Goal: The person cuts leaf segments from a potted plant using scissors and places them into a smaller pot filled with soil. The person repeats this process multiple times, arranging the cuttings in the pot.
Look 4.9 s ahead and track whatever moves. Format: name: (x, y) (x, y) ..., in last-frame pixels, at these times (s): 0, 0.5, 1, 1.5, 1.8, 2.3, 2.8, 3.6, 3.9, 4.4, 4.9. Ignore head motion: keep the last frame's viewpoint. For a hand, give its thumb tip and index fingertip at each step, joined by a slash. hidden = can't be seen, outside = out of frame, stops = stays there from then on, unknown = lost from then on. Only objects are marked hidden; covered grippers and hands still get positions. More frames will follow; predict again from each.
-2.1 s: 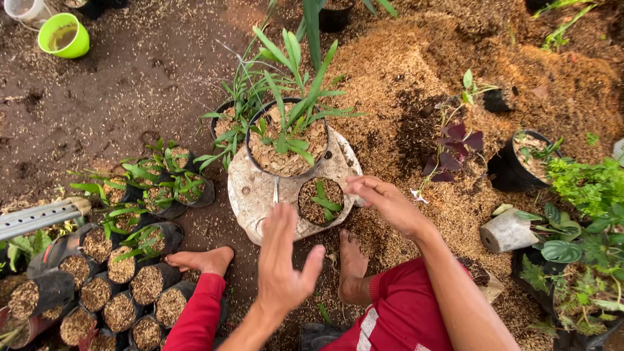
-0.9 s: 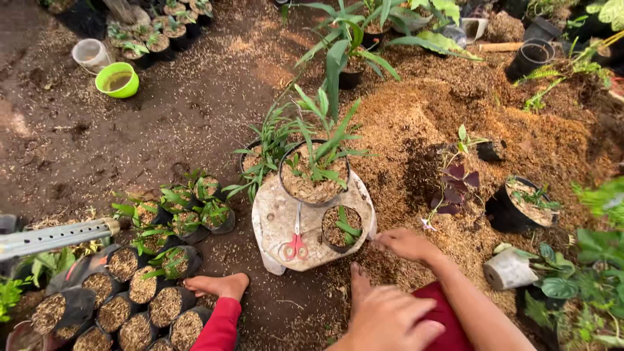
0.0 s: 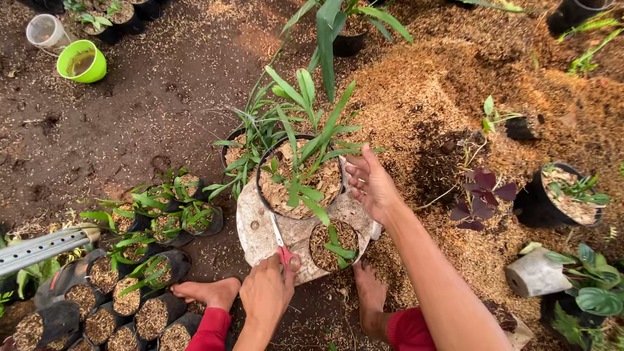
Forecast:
pink-handled scissors: (282, 246) (282, 234) (318, 252) (349, 182) (368, 177) (378, 164) (379, 164) (385, 217) (300, 260) (305, 236) (307, 233)
long green leaf cutting: (351, 151) (366, 137) (369, 138) (376, 136) (382, 134) (391, 136) (394, 135) (416, 127) (432, 109) (424, 203) (321, 308)
left hand: (291, 264)/(277, 258) (290, 252)/(274, 253) (323, 294)/(323, 282) (350, 206)/(360, 210) (367, 201)/(371, 208) (381, 182)/(381, 194) (379, 184)/(383, 189) (375, 259)/(379, 239) (308, 285)/(292, 270) (315, 257)/(299, 250) (351, 314)/(351, 304)
right hand: (365, 146)/(347, 161) (350, 144)/(343, 145) (359, 140)/(354, 147) (366, 137)/(361, 143) (369, 136)/(364, 141) (378, 136)/(371, 142) (381, 136)/(375, 140) (397, 128)/(390, 129) (412, 131)/(408, 123) (440, 244)/(427, 221) (365, 318)/(361, 305)

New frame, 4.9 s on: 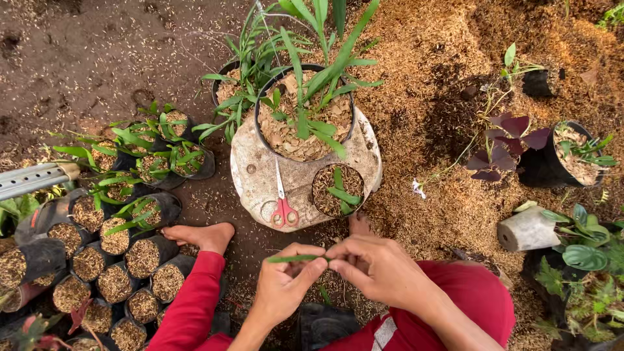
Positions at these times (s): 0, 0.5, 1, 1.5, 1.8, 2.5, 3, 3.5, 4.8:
long green leaf cutting: (295, 258) (304, 203) (306, 199) (319, 199) (329, 205) (342, 213) (345, 213) (346, 210) (359, 216)
left hand: (324, 264)/(324, 255) (317, 211)/(315, 204) (319, 207)/(318, 201) (329, 208)/(329, 200) (338, 211)/(336, 205) (345, 216)/(342, 209) (346, 217)/(344, 207) (351, 219)/(348, 210) (357, 222)/(352, 211)
right hand: (335, 267)/(332, 256) (362, 215)/(367, 208) (334, 230)/(363, 191) (348, 221)/(372, 192) (360, 220)/(375, 201) (360, 217)/(359, 212) (362, 216)/(361, 210) (365, 217)/(363, 211) (369, 218)/(368, 212)

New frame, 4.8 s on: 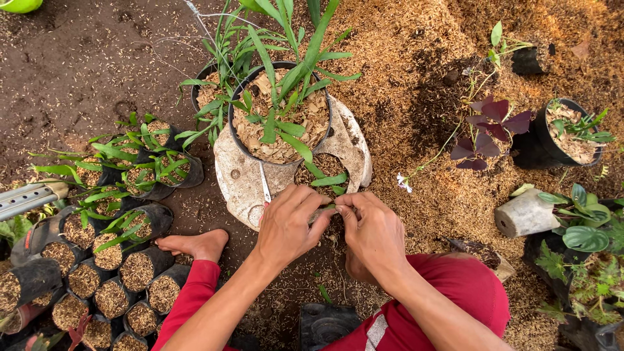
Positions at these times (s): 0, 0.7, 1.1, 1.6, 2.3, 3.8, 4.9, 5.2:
pink-handled scissors: (266, 192) (266, 192) (266, 192) (266, 192) (266, 192) (272, 241) (327, 101) (327, 100)
long green leaf cutting: (329, 206) (331, 212) (328, 208) (351, 195) stops
long green leaf cutting: (333, 80) (333, 80) (333, 80) (333, 80) (333, 80) (324, 49) (333, 50) (335, 52)
left hand: (328, 211)/(322, 201) (323, 216)/(332, 195) (321, 216)/(323, 197) (303, 202)/(299, 182) (297, 202)/(289, 192) (278, 270)/(281, 256) (329, 126)/(349, 129) (331, 121)/(351, 125)
right hand: (341, 207)/(340, 201) (345, 221)/(356, 208) (339, 220)/(358, 201) (336, 224)/(362, 183) (370, 195)/(368, 161) (314, 55)/(308, 61) (317, 47)/(320, 63) (319, 48)/(321, 64)

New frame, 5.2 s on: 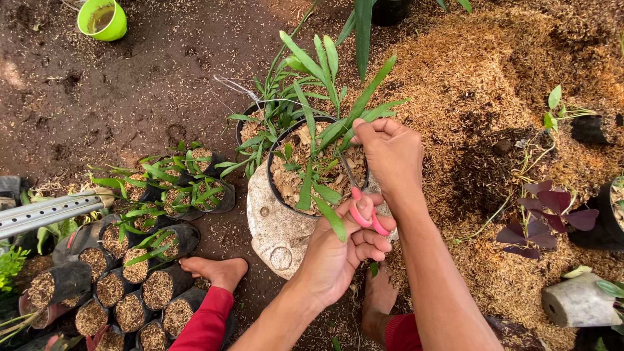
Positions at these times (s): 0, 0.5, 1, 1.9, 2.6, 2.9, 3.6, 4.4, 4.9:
pink-handled scissors: (355, 189) (361, 188) (359, 185) (362, 189) (367, 192) (361, 191) (357, 187) (357, 190) (319, 319)
long green leaf cutting: (372, 114) (376, 119) (379, 119) (378, 117) (380, 119) (380, 119) (380, 121) (385, 120) (420, 112)
left hand: (358, 200)/(378, 200) (374, 200)/(386, 206) (372, 197)/(386, 201) (380, 203)/(387, 210) (384, 207)/(387, 214) (377, 204)/(384, 213) (369, 199)/(381, 204) (367, 199)/(380, 201) (303, 341)/(305, 307)
right hand: (356, 123)/(356, 136) (365, 124)/(362, 134) (368, 123)/(365, 129) (367, 122)/(365, 126) (369, 122)/(368, 127) (371, 121)/(368, 125) (373, 122)/(369, 126) (385, 116)/(377, 125) (412, 136)/(407, 137)

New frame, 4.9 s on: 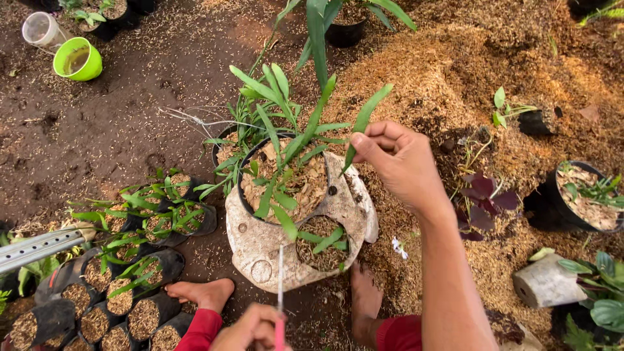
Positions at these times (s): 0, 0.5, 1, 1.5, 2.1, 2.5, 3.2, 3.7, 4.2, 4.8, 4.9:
pink-handled scissors: (280, 312) (262, 277) (226, 316) stops
long green leaf cutting: (363, 120) (388, 220) outside outside (234, 327) (249, 315) (268, 313) (271, 311) (291, 319) (300, 326) (300, 321)
left hand: (284, 346)/(284, 314) (265, 279)/(255, 271) outside (279, 310)/(280, 312) (302, 275)/(298, 269) (307, 273)/(302, 268) (318, 285)/(311, 279) (318, 282)/(311, 279) (325, 292)/(319, 282) stops
right hand: (355, 141)/(353, 143) (387, 197)/(381, 184) outside (329, 323)/(332, 312) (335, 309)/(339, 296) (336, 300)/(334, 286) (339, 292)/(340, 284) (338, 292)/(338, 285) (340, 290)/(340, 283) (343, 290)/(345, 283) (343, 290)/(345, 284)

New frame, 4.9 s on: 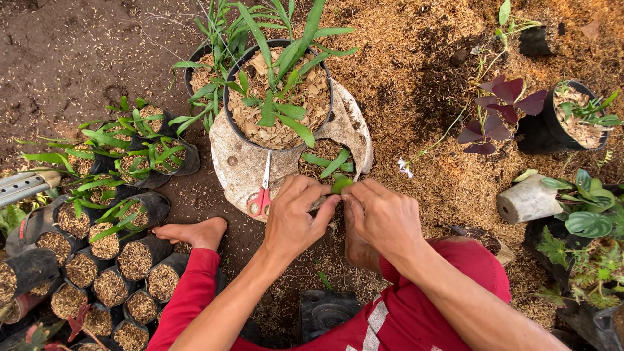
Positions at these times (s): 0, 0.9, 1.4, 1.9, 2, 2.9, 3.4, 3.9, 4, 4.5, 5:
pink-handled scissors: (264, 188) (264, 188) (264, 188) (264, 188) (264, 188) (264, 188) (264, 188) (264, 188) (264, 188) (263, 162) (259, 148)
left hand: (332, 199)/(328, 191) (325, 205)/(328, 182) (324, 205)/(335, 182) (310, 198)/(313, 170) (312, 198)/(316, 167) (291, 196)/(284, 164) (208, 205)/(173, 211) (205, 223)/(152, 230) (213, 214)/(165, 218) (268, 210)/(255, 192) (266, 209)/(251, 205)
right hand: (347, 197)/(349, 193) (350, 203)/(364, 195) (351, 205)/(366, 180) (337, 206)/(359, 158) (336, 205)/(358, 155) (339, 201)/(360, 156) (353, 215)/(371, 221) (354, 273)/(354, 262) (359, 267)/(357, 260) (354, 43)/(346, 58) (328, 44)/(326, 52)

